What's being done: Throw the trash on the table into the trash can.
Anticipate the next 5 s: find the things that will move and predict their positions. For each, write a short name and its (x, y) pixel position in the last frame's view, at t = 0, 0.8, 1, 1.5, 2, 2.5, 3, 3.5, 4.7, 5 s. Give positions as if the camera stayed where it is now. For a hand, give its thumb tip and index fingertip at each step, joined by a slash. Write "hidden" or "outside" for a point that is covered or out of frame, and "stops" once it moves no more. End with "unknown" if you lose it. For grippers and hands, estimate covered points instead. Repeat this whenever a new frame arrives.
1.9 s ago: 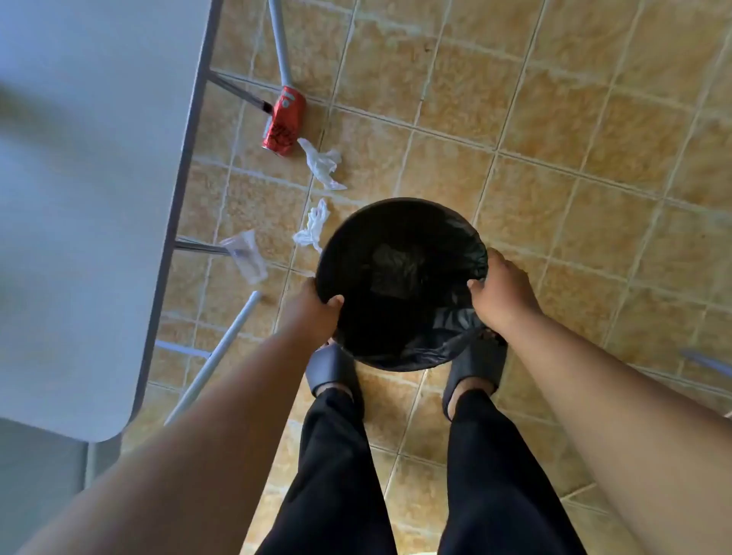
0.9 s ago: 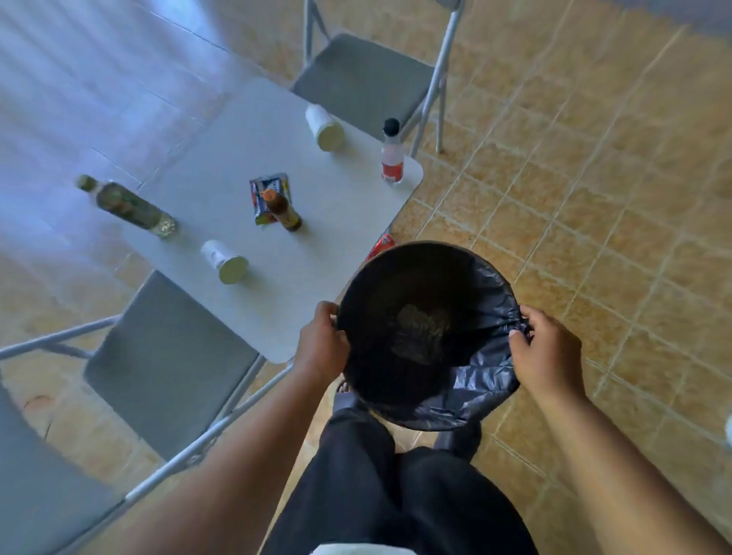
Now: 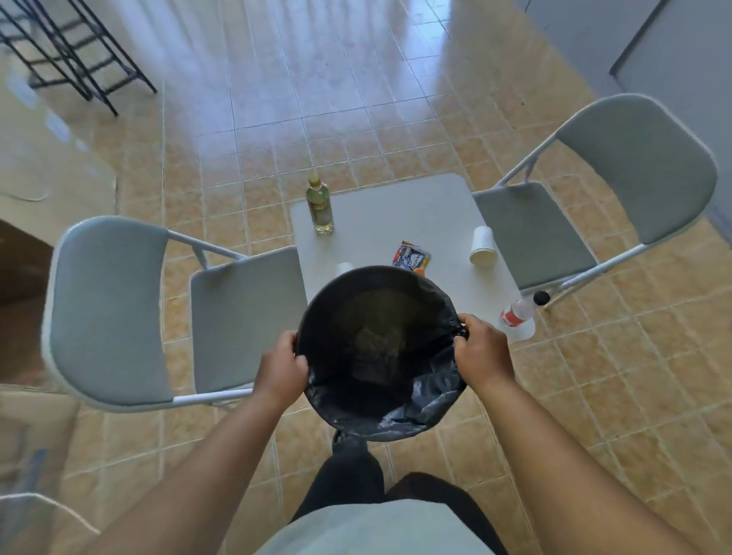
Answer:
trash can with black liner: (381, 352) (390, 337) (386, 343) (388, 343) (389, 341) (391, 336) (392, 336) (389, 346) (387, 339) (396, 327)
small brown bottle with yellow label: (415, 281) (415, 281) (415, 281) (414, 265) (413, 244) (393, 340) (396, 354) (389, 343) stops
colorful gum wrapper: (412, 259) (412, 259) (412, 259) (412, 259) (412, 259) (412, 259) (412, 259) (412, 259) (369, 291) (373, 342)
left hand: (303, 356)/(309, 341) (331, 382)/(315, 367) (336, 381)/(300, 360) (338, 377)/(305, 350) (342, 378)/(306, 352) (349, 369)/(304, 349) (348, 372)/(306, 349) (347, 380)/(305, 354) (346, 364)/(304, 349) (346, 338)/(315, 313)
right hand: (462, 335)/(455, 323) (435, 273)/(434, 276) (435, 258)/(434, 259) (417, 273)/(406, 273) (430, 235)/(427, 221) (388, 322)/(385, 314) (394, 334)/(386, 331) (407, 234)/(405, 235) (403, 286)/(388, 277) (394, 361)/(374, 338)

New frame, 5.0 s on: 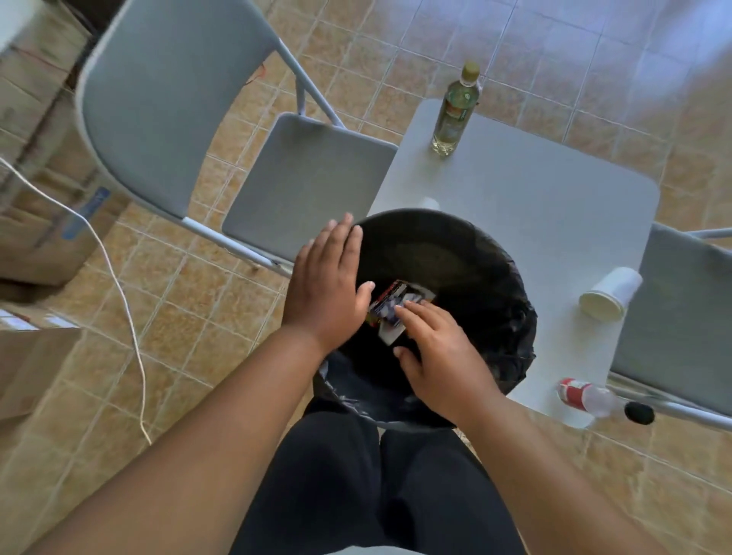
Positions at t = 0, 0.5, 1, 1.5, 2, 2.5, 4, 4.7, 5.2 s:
trash can with black liner: (432, 315) (422, 324) (427, 314) (429, 325) (429, 316) (426, 327) (444, 293) (421, 323) (425, 316)
white paper cup: (428, 204) (428, 204) hidden hidden hidden (505, 137) (470, 295) stops
tea bottle with yellow cap: (455, 111) (455, 111) (455, 111) (455, 111) (455, 111) (455, 111) (450, 125) (484, 269) (425, 283)
left hand: (367, 285)/(354, 231) (378, 274)/(368, 215) (378, 272)/(369, 214) (376, 277)/(367, 215) (378, 275)/(368, 214) (375, 278)/(367, 214) (401, 245)/(396, 199) (366, 263)/(359, 207) (340, 305)/(338, 246)
right hand: (401, 349)/(398, 308) (446, 160)/(448, 139) (426, 228)/(400, 213) (428, 241)/(411, 215) (425, 235)/(419, 217) (471, 168)/(518, 117) (462, 114)/(467, 97) (527, 247)/(552, 233) (436, 255)/(445, 241)

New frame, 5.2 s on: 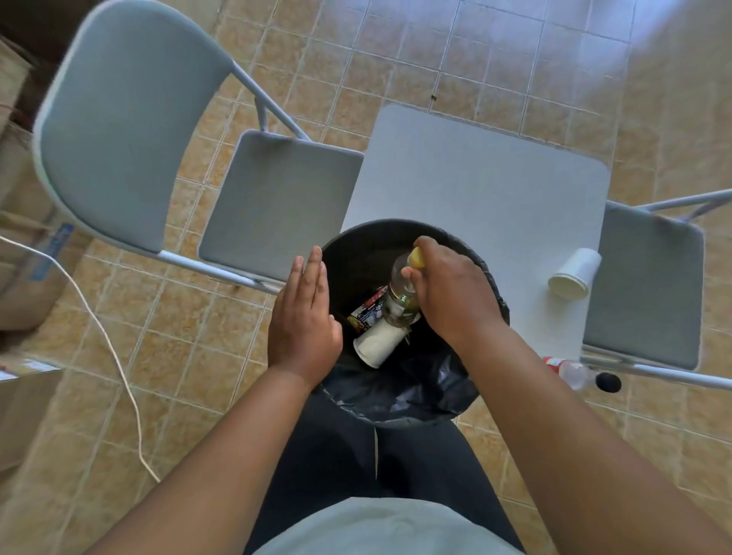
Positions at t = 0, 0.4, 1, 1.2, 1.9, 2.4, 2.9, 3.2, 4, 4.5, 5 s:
trash can with black liner: (407, 323) (434, 308) (480, 295) (475, 293) (467, 289) (468, 290) (466, 294) (468, 300) (471, 293) stops
tea bottle with yellow cap: (404, 291) (426, 299) (484, 296) stops
clear bottle with red label and black cap: (576, 374) (576, 374) (576, 374) (576, 374) (726, 332) (536, 327) (552, 299) stops
white paper cup: (574, 275) (574, 275) (574, 275) (574, 275) (574, 275) (574, 275) (574, 275) (586, 266) (618, 260) (469, 327) (469, 327)
left hand: (326, 322)/(318, 267) (359, 300)/(354, 243) (438, 288)/(430, 235) (437, 288)/(430, 234) (434, 286)/(427, 232) (435, 288)/(429, 234) (433, 285)/(429, 231) (431, 284)/(427, 231) (433, 287)/(427, 233) (433, 287)/(428, 232) (432, 277)/(425, 226)
right hand: (409, 267)/(417, 253) (429, 265)/(439, 264) (572, 300)/(583, 276) (632, 350)/(647, 334) outside (544, 286)/(554, 266) (608, 263)/(604, 259) (578, 295)/(582, 272) (645, 286)/(666, 255) (516, 296)/(512, 293) (588, 328)/(614, 282)

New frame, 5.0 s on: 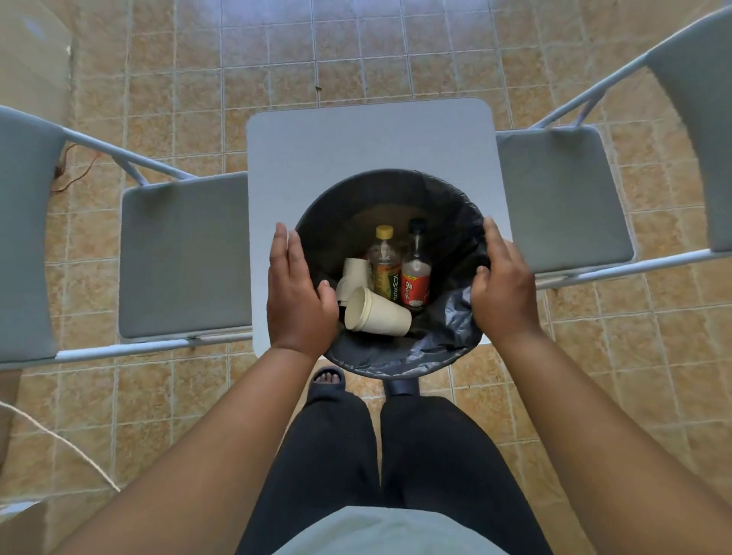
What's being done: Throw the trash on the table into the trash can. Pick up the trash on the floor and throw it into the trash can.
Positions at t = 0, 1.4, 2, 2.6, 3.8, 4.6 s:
trash can with black liner: (391, 272) (439, 510) (472, 450) (473, 440) (467, 436) (467, 436)
crumpled white tissue: hidden (371, 320) (371, 320) (371, 320) (376, 317) (430, 321)
crumpled white tissue: hidden (416, 361) (416, 361) (416, 361) (408, 335) (430, 350)
left hand: (321, 279)/(291, 232) (397, 449)/(426, 425) (451, 398)/(476, 387) (463, 403)/(485, 386) (372, 323)/(380, 314) (425, 328)/(431, 321)
right hand: (488, 270)/(492, 217) (481, 554)/(506, 542) (503, 491)/(524, 480) (491, 464)/(526, 477) (401, 345)/(407, 332) (435, 352)/(434, 344)

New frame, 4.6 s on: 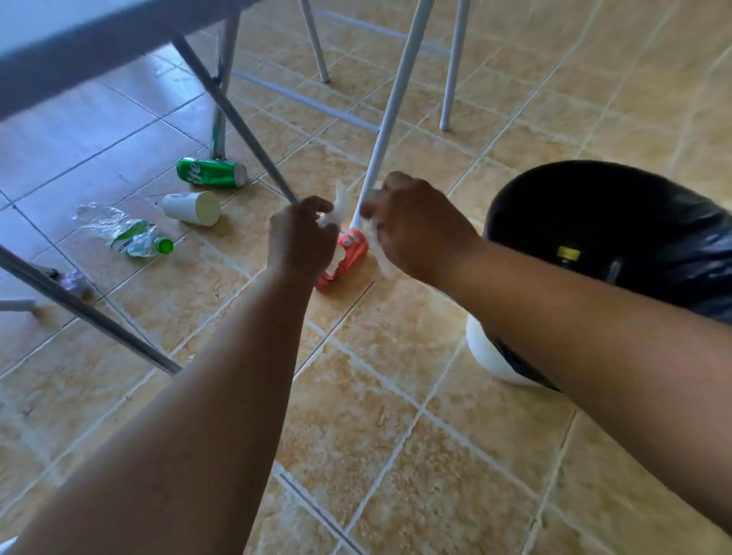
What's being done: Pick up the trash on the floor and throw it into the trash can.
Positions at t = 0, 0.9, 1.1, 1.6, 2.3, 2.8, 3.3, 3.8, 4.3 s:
trash can with black liner: (600, 269) (600, 269) (600, 269) (600, 269) (600, 269) (600, 269) (600, 269) (629, 286) (609, 286)
crumpled white tissue: (335, 217) (520, 292) (520, 292) (520, 292) (520, 292) (520, 292) (520, 292) hidden hidden
crumpled white tissue: (375, 243) (572, 312) (572, 312) (572, 312) (572, 312) (572, 312) (572, 312) hidden hidden
dented red cola can: (342, 257) (342, 257) (342, 257) (342, 257) (318, 270) (335, 120) (677, 248) (591, 315) (591, 315)
clear plastic cup: (197, 379) (197, 379) (199, 381) (204, 386) (209, 392) (302, 234) (565, 171) (531, 273) (531, 273)
left hand: (332, 223)/(332, 207) (527, 204)/(520, 170) (447, 182)/(434, 160) (233, 311)/(206, 300) (227, 407)/(188, 381) (326, 231)/(282, 227) (633, 141)/(549, 119) (576, 187)/(536, 164) (492, 202)/(494, 184)
right hand: (377, 212)/(364, 209) (631, 227)/(606, 197) (549, 189)/(539, 158) (302, 240)/(301, 229) (331, 273)/(323, 248) (345, 141)/(363, 98) (699, 220)/(714, 206) (687, 240)/(703, 216) outside/(730, 220)

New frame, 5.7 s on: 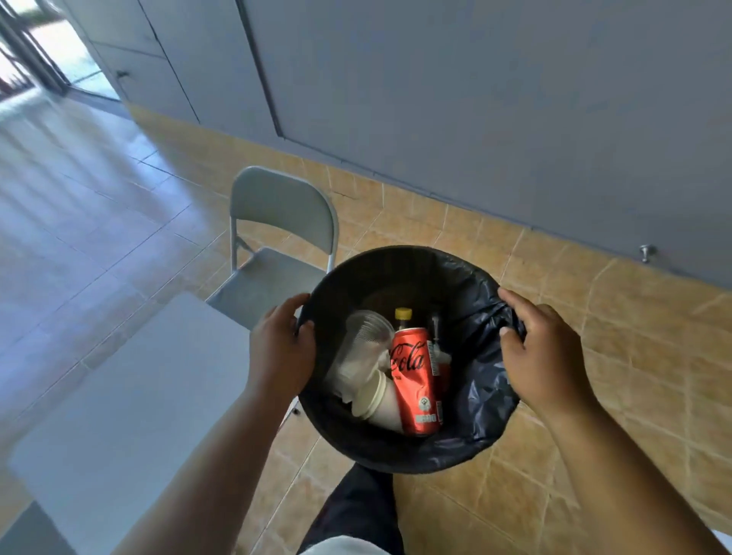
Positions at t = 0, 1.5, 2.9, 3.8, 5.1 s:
trash can with black liner: (409, 358) (319, 77) (12, 151) (38, 335) (67, 410)
left hand: (307, 318)/(311, 293) (269, 63)/(263, 55) outside (69, 334)/(60, 351) (98, 416)/(95, 436)
right hand: (510, 327)/(503, 285) (341, 29)/(330, 19) outside outside (38, 408)/(11, 424)

